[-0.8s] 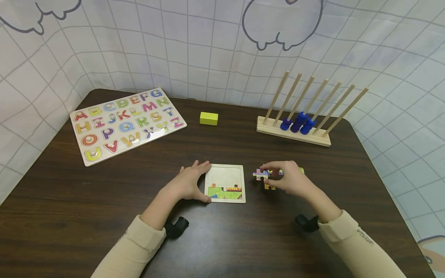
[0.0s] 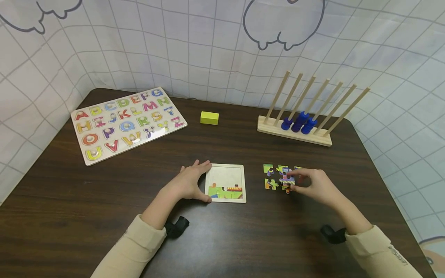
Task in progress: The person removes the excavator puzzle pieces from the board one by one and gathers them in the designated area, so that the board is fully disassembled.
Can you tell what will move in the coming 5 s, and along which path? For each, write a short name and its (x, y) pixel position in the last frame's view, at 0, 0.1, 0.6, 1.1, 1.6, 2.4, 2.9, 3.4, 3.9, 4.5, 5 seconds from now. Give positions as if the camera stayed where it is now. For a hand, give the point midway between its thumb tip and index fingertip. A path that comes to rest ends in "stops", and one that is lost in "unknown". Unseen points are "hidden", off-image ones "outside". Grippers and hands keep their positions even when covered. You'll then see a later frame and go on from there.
purple excavator jigsaw piece: (287, 179) (289, 182) (299, 184) (302, 185) stops
right hand: (285, 179) (287, 180) (297, 182) (300, 184) (300, 183) (302, 184) (302, 184) (302, 182) (292, 181) (272, 178) (250, 180)

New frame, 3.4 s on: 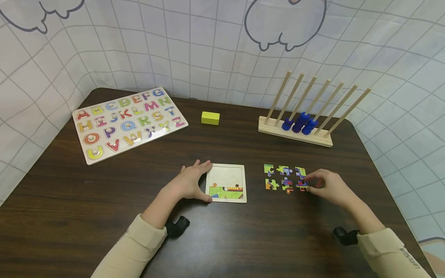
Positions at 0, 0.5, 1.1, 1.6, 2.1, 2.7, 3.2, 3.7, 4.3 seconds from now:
right hand: (302, 182) (293, 181) (272, 178) (250, 180) (235, 182) (221, 187) (217, 188) stops

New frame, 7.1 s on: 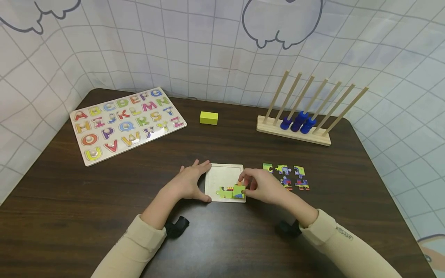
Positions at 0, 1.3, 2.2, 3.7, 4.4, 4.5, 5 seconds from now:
green and blue corner jigsaw piece: (239, 192) (272, 201) (273, 202) stops
right hand: (240, 186) (272, 195) (273, 195) (260, 184) (238, 185) (236, 186) (229, 189)

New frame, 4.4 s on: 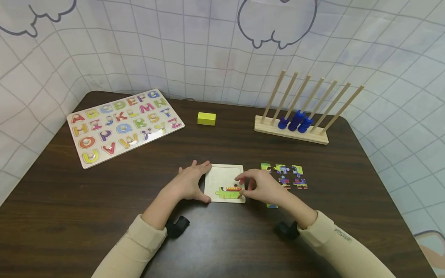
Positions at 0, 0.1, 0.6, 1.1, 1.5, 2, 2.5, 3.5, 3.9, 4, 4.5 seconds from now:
green edge jigsaw piece: (225, 193) (225, 193) (225, 193) (225, 193) (225, 193) (225, 193) (225, 193) (225, 192) (228, 191) (230, 190) (241, 188)
right hand: (236, 185) (234, 186) (227, 189) (227, 191) (227, 192) (228, 192) (228, 192) (228, 190) (231, 189) (232, 188) (244, 187)

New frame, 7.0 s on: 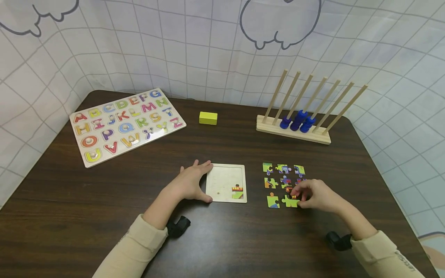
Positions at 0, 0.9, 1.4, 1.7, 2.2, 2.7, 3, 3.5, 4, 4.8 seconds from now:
right hand: (292, 198) (291, 196) (288, 193) (281, 191) (265, 189) (247, 188) (239, 189) (236, 189) stops

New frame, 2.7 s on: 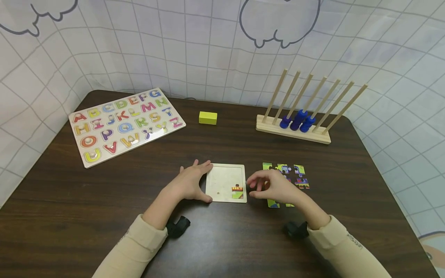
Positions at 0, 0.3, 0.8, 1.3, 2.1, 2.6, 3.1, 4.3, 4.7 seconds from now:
green and orange corner jigsaw piece: (238, 193) (238, 193) (238, 193) (238, 193) (237, 192) (238, 193) (238, 193) (240, 191) (247, 192)
right hand: (247, 188) (239, 188) (236, 189) (235, 189) (236, 190) (236, 191) (235, 192) (239, 186) (247, 185)

